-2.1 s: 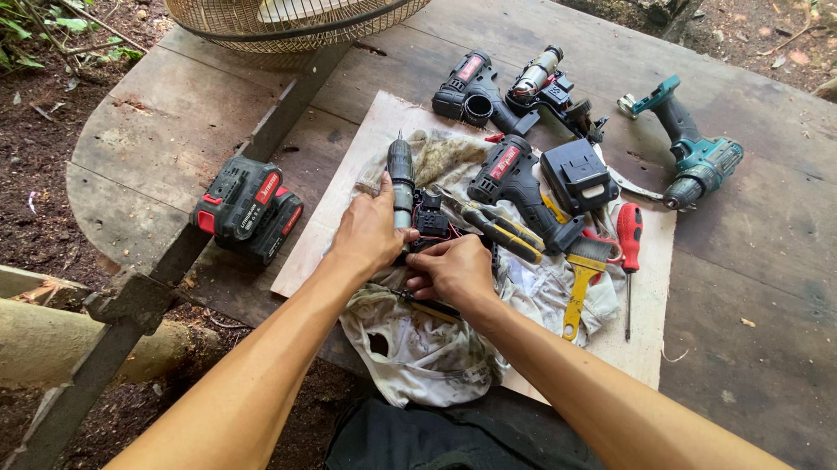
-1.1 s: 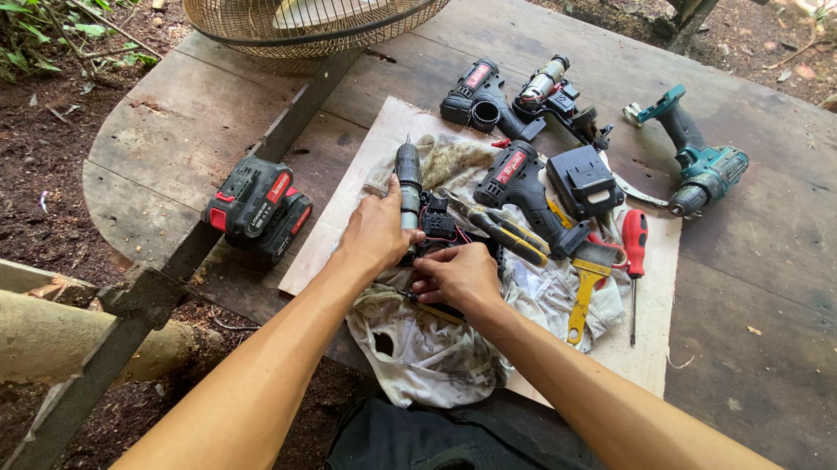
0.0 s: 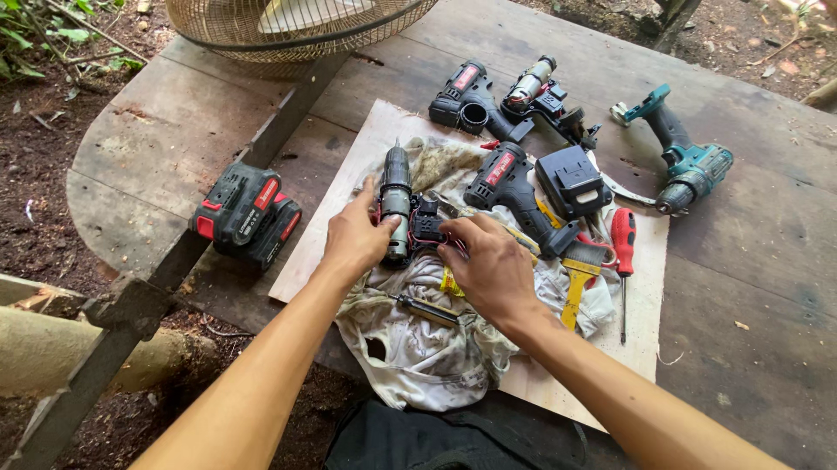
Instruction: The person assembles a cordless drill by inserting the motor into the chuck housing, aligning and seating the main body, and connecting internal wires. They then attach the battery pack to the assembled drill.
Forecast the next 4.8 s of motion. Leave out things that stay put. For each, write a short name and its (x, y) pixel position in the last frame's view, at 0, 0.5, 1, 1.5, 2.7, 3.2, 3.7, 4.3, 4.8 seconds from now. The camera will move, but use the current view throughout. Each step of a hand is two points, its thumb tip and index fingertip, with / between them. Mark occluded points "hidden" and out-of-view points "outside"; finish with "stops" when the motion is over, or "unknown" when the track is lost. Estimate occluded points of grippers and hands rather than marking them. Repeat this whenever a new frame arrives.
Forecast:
left hand: (399, 223)/(367, 175) (399, 228)/(377, 184) (400, 230)/(374, 185) (414, 253)/(365, 195) (430, 260)/(423, 263) (425, 280)/(425, 286) (428, 287)/(424, 288) (426, 284)/(423, 281) (419, 275)/(416, 257)
right hand: (441, 251)/(445, 229) (427, 258)/(433, 198) (428, 247)/(431, 193) (425, 247)/(428, 228) (446, 232)/(438, 219) (433, 251)/(445, 231) (438, 249)/(443, 227) (435, 248)/(439, 224) (434, 251)/(444, 232)

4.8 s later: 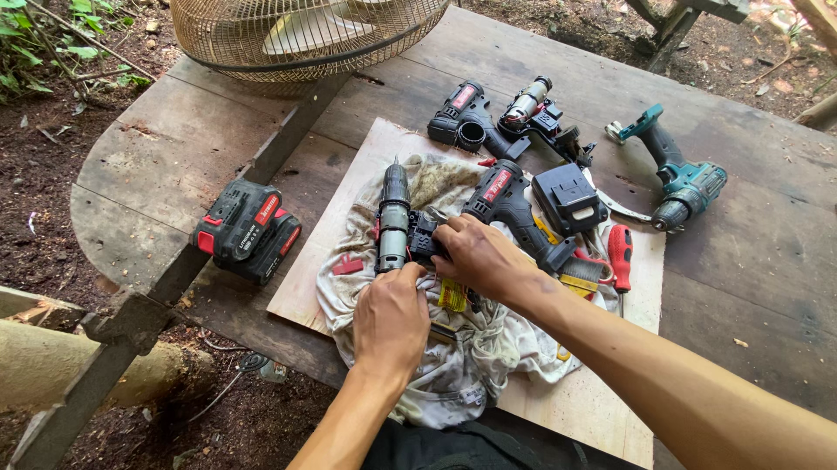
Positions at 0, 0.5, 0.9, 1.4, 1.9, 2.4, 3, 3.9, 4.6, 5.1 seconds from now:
left hand: (419, 286)/(416, 269) (406, 283)/(403, 259) (406, 288)/(404, 260) (399, 285)/(404, 253) (379, 256)/(399, 253) (392, 216)/(405, 214) (394, 211)/(412, 204) (396, 225)/(405, 222) (405, 250)/(403, 251) (423, 272)/(411, 256)
right hand: (434, 263)/(443, 244) (434, 263)/(443, 245) (436, 262)/(440, 243) (434, 266)/(436, 248) (440, 262)/(437, 241) (435, 260)/(427, 252) (432, 254)/(444, 248) (429, 269)/(434, 235) stops

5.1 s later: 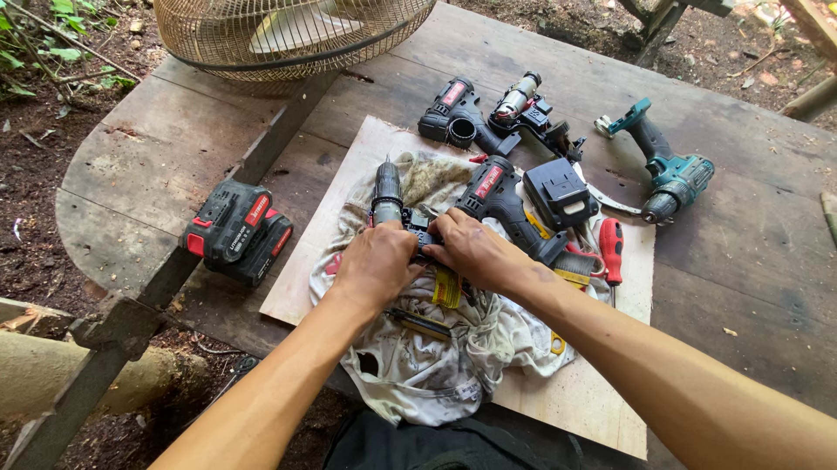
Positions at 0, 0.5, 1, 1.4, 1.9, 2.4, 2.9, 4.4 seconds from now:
left hand: (421, 269)/(408, 253) (403, 250)/(405, 252) (405, 241)/(413, 244) (402, 241)/(411, 251) (405, 242)/(406, 253) (410, 245)/(413, 246) (411, 248)/(414, 259) (395, 234)/(396, 234)

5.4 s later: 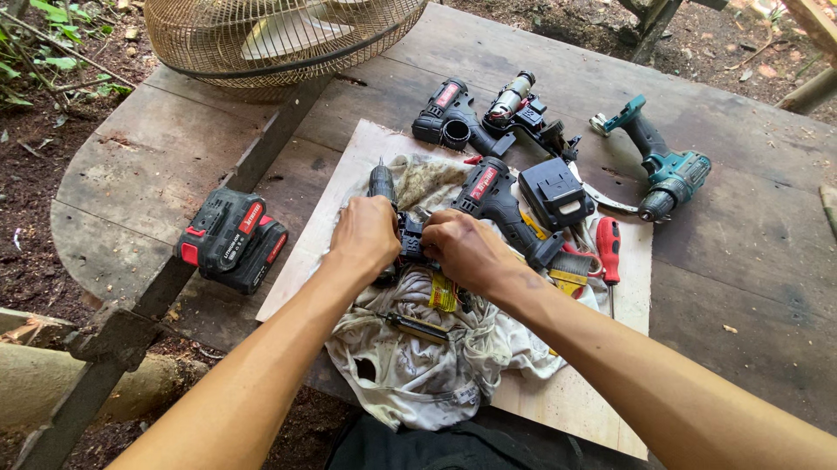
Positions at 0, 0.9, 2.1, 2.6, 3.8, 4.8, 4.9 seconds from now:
left hand: (386, 232)/(390, 231) (394, 215)/(400, 215) (401, 228)/(389, 234) (393, 245)/(391, 219) (395, 244)/(395, 211) stops
right hand: (427, 250)/(424, 247) (426, 253)/(398, 255) (408, 201)/(409, 194) (404, 204)/(409, 197) (403, 201)/(405, 196) (410, 206)/(412, 201) (411, 210)/(414, 205)

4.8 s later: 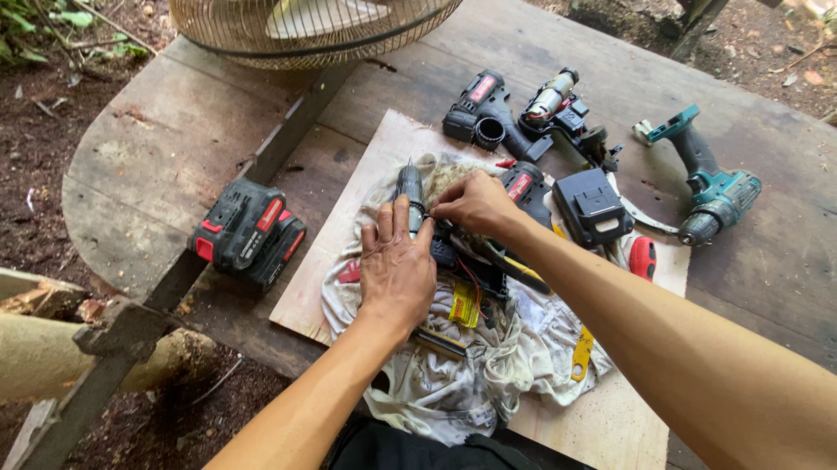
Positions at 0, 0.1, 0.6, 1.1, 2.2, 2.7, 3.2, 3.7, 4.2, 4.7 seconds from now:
open drill body with motor and chuck: (435, 242) (436, 244) (436, 241) (444, 245) (437, 259) (438, 254) (438, 253) (433, 250) stops
yellow and black handled pliers: (513, 265) (513, 265) (513, 265) (513, 265) (513, 265) (517, 256) (529, 239) stops
left hand: (426, 255)/(425, 219) (422, 253)/(423, 220) (422, 250)/(427, 217) (454, 288)/(461, 248) (497, 341)/(485, 321) (509, 314)/(494, 304) (514, 301)/(501, 293) (496, 297)/(496, 281) (503, 295)/(496, 290) (495, 296)/(494, 293)
right hand: (437, 213)/(439, 206) (438, 218)/(441, 212) (495, 245)/(494, 235) (500, 353)/(514, 318) (507, 333)/(509, 324) (540, 282)/(563, 281) (539, 278)/(547, 274) (528, 284)/(517, 280) (520, 276)/(510, 284) (524, 269)/(515, 284)

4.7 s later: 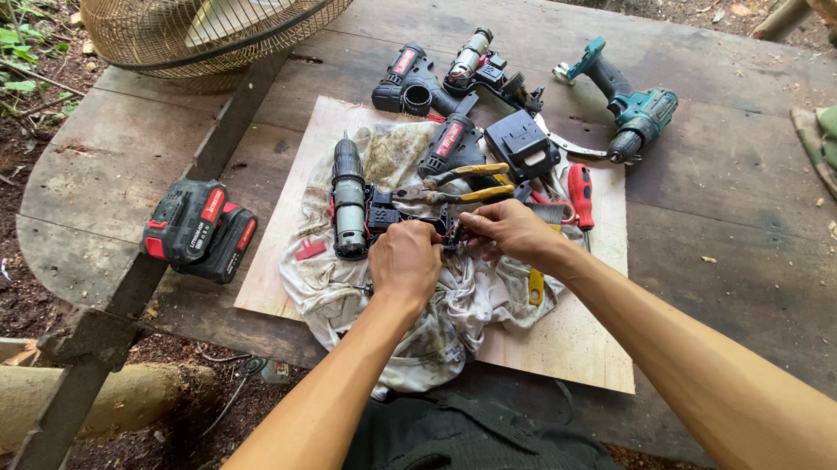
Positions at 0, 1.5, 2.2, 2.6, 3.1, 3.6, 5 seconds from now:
black drill housing half with red label: (456, 149) (456, 149) (456, 149) (456, 149) (456, 149) (456, 149) (453, 55)
left hand: (436, 241)/(436, 240) (430, 247)/(442, 235) (437, 254)/(445, 236) (442, 254)/(437, 233) (430, 249)/(435, 215) (413, 234)/(429, 213) (357, 175)/(370, 170)
right hand: (463, 215)/(461, 233) (459, 232)/(457, 240) (465, 232)/(453, 227) (455, 234)/(454, 235) (463, 226)/(457, 224) (474, 191)/(472, 193) (493, 67)/(479, 62)

